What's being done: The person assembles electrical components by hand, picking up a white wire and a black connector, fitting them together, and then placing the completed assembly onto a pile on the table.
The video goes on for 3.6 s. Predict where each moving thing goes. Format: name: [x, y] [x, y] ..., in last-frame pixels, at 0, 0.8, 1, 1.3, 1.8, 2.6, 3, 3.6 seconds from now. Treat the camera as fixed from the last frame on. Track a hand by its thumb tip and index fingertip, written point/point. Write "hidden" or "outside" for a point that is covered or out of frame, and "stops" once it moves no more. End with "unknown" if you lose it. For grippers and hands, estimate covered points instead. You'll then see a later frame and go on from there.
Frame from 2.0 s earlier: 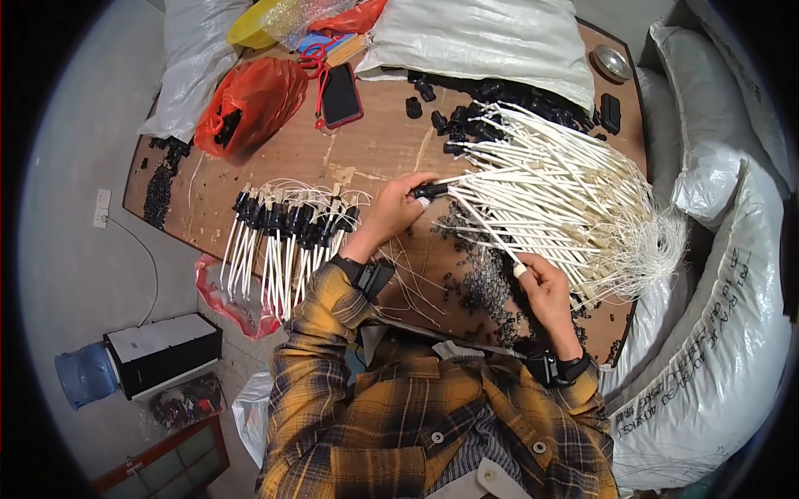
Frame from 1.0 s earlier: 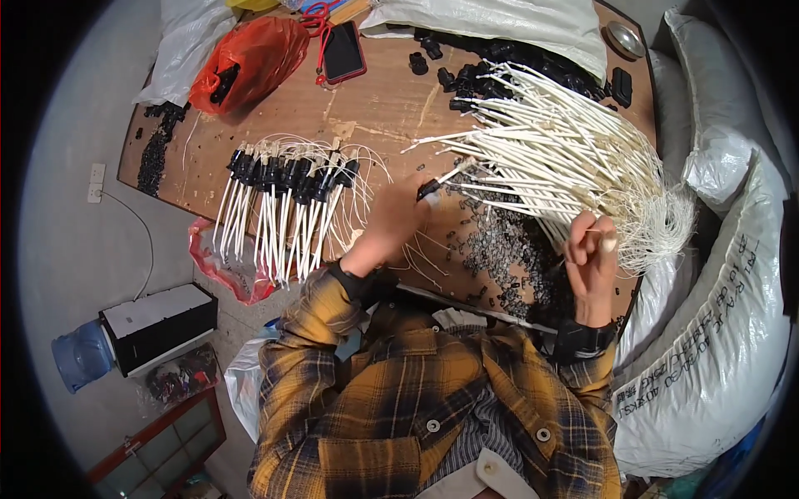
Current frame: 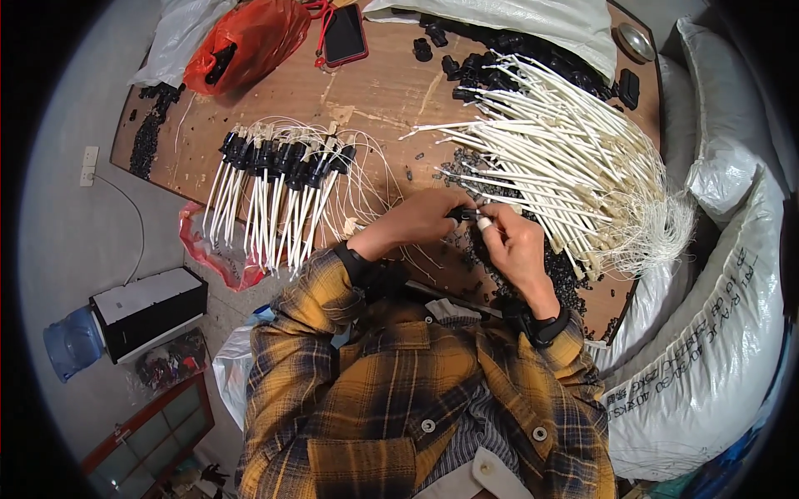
black plastic connector: [459, 215] [470, 240] [465, 240] [470, 236] [467, 234] [458, 228] [449, 222] [458, 234]
white sleeved wire: [476, 211] [431, 243] [431, 247] [430, 241] [391, 244] [383, 240] [379, 240] [370, 234]
left hand: [452, 225]/[472, 209] [423, 195]/[423, 183] [406, 173]/[409, 163] [394, 176]/[402, 167] [465, 225]/[475, 216] [446, 228]/[461, 214] [438, 221]/[447, 213] [444, 244]/[462, 220]
right hand: [483, 224]/[484, 213] [482, 232]/[477, 227] [481, 229]/[478, 228] [485, 225]/[483, 228] [474, 223]/[473, 219] [471, 224]/[470, 218] [461, 235]/[462, 225] [481, 236]/[474, 223]

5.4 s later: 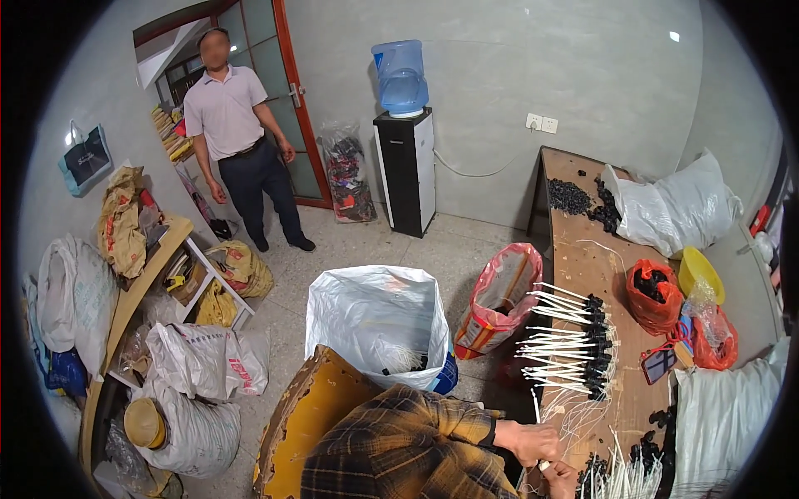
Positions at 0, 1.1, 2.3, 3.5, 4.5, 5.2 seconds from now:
white sleeved wire: [537, 409] [561, 294] hidden hidden hidden hidden
black plastic connector: hidden hidden [622, 444] [578, 461] [563, 468] [556, 481]
white sleeved wire: hidden hidden hidden [570, 497] [566, 478] [553, 431]
left hand: [530, 459]/[539, 453] [591, 312]/[595, 306] [615, 449]/[627, 448] [576, 467]/[583, 468] [557, 459]/[569, 465] [552, 481]/[570, 486]
right hand: [544, 460]/[544, 454] [538, 469]/[543, 466] outside outside [565, 497]/[569, 495] [552, 494]/[562, 489]

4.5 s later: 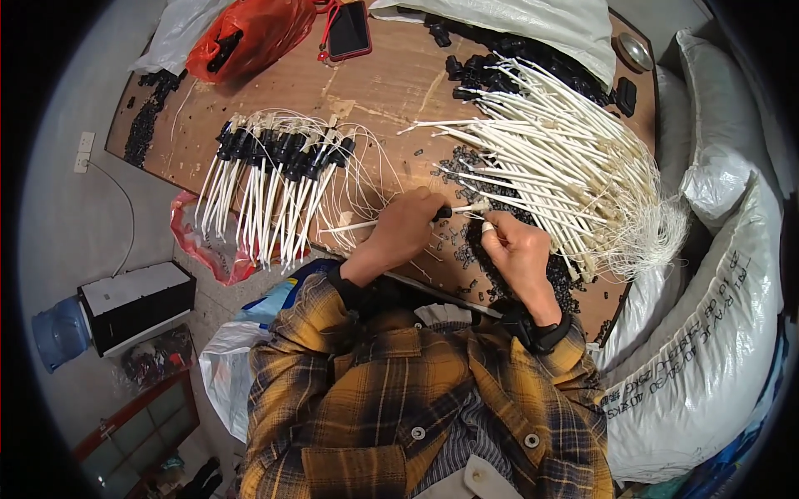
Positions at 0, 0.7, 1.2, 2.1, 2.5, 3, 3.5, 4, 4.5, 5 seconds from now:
black plastic connector: [442, 212] [457, 233] [463, 223] [473, 223] [478, 223] [474, 213] [462, 220] [455, 223] [253, 146] hidden
white sleeved wire: [459, 210] [375, 234] [378, 216] [390, 243] [387, 224] [392, 183] [370, 219] [357, 228] [218, 194] hidden
left hand: [424, 221]/[441, 202] [455, 239]/[473, 213] [453, 227]/[461, 216] [470, 214]/[492, 187] [474, 220]/[490, 193] [460, 206]/[463, 189] [459, 228]/[472, 209] [439, 232]/[441, 219] [261, 152]/[250, 133] [442, 77]/[455, 63]
right hand: [489, 226]/[488, 218] [477, 239]/[474, 224] [477, 233]/[478, 218] [485, 222]/[481, 225] [484, 217]/[479, 223] [486, 219]/[491, 214] [480, 230]/[481, 216] [448, 233]/[456, 225] [462, 195]/[469, 185] [511, 193]/[517, 183]

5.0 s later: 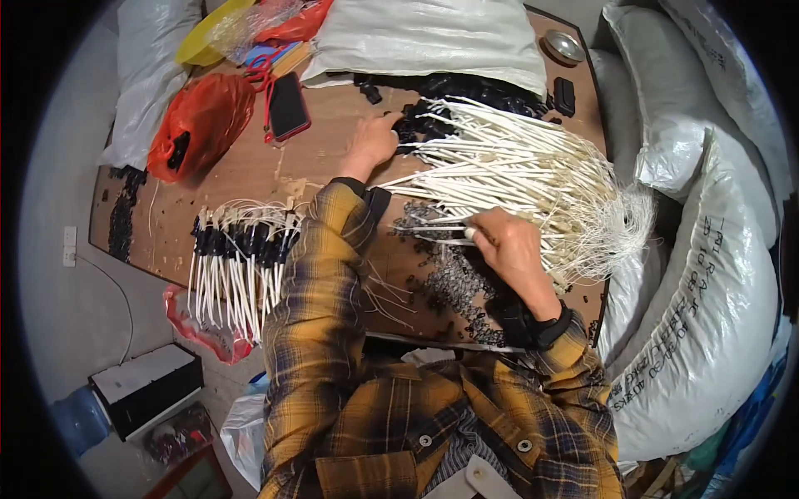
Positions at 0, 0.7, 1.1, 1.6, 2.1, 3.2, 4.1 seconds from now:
black plastic connector: [401, 126] [372, 219] [393, 251] [394, 244] [414, 261] [430, 291] [434, 295]
white sleeved wire: [437, 228] [439, 222] [441, 266] [404, 228] [438, 251] [355, 303] [358, 304]
left hand: [388, 132]/[398, 114] [377, 232]/[383, 213] [401, 242]/[408, 240] [401, 256]/[408, 246] [410, 275]/[428, 253] [419, 283]/[432, 273] [426, 288]/[430, 279]
right hand: [472, 233]/[476, 223] [495, 261]/[497, 251] [493, 286]/[488, 273] [469, 290]/[466, 276] [453, 269]/[452, 262] [441, 282]/[441, 274] [441, 290]/[438, 283]

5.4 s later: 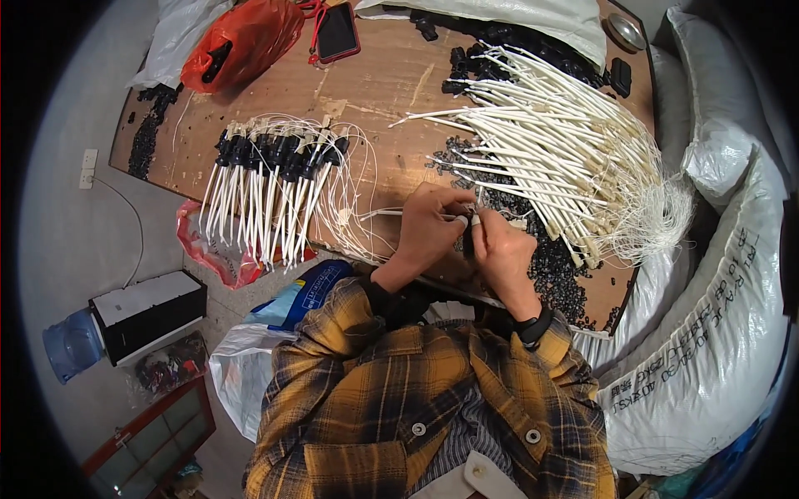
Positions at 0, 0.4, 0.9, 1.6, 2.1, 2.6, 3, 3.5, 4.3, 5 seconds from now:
black plastic connector: [466, 215] [471, 215] [465, 208] [460, 216] [481, 230] [317, 168] hidden hidden hidden hidden
white sleeved wire: [390, 212] [386, 190] [381, 216] [380, 205] [389, 223] [303, 177] hidden hidden hidden hidden
black plastic connector: hidden hidden hidden hidden hidden hidden hidden [425, 106] [295, 172] [329, 199]
white sleeved wire: hidden hidden hidden hidden hidden hidden hidden [490, 188] [492, 173] [475, 175]
left hand: [461, 220]/[470, 208] [453, 207]/[460, 200] [454, 201]/[459, 192] [447, 225]/[468, 205] [464, 237]/[476, 223] [315, 176]/[311, 158] [431, 134]/[435, 101] [421, 108]/[429, 96] [311, 172]/[298, 160] [326, 201]/[328, 183]
right hand: [476, 219]/[480, 214] [473, 222]/[485, 223] [474, 217]/[489, 219] [492, 222]/[485, 215] [476, 238]/[481, 233] [499, 183]/[503, 169] [485, 214]/[488, 199] [536, 194]/[535, 181] [528, 209]/[527, 197] [504, 212]/[500, 199]

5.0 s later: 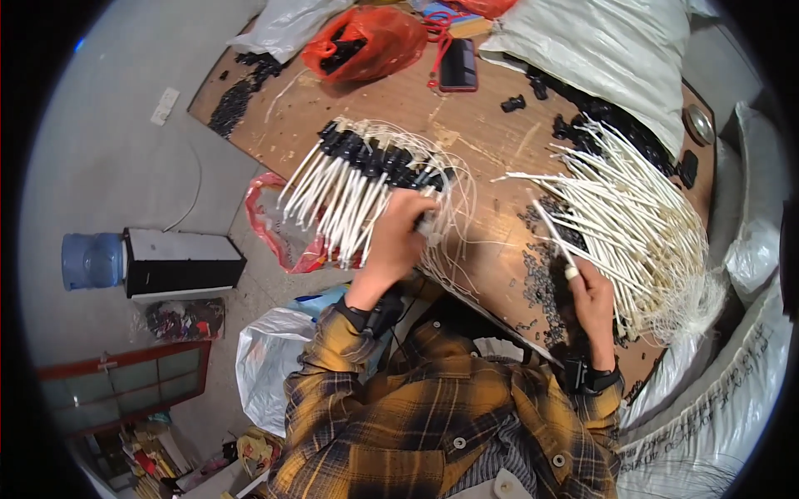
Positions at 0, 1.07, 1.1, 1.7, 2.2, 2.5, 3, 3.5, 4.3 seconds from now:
black plastic connector: [424, 218] [521, 247] [525, 251] [523, 253] [531, 266] [537, 272] [529, 280] [535, 289] [546, 282]
white sleeved wire: [553, 232] [536, 238] [545, 243] [543, 250] [462, 254] [462, 251] [460, 261] [499, 286] [471, 269]
left hand: [420, 220]/[428, 204] [508, 247]/[511, 235] [513, 250]/[517, 238] [516, 265]/[530, 247] [512, 267]/[530, 257] [517, 269]/[536, 259] [522, 272]/[545, 261] [484, 241]/[482, 235] [541, 262]/[567, 242]
right hand: [570, 271]/[569, 259] [546, 300]/[556, 292] [532, 295]/[544, 289] [545, 281]/[546, 274] [548, 277]/[548, 270] [546, 278]/[548, 273] [540, 285]/[541, 279] [548, 288]/[544, 284] [549, 270]/[544, 274]

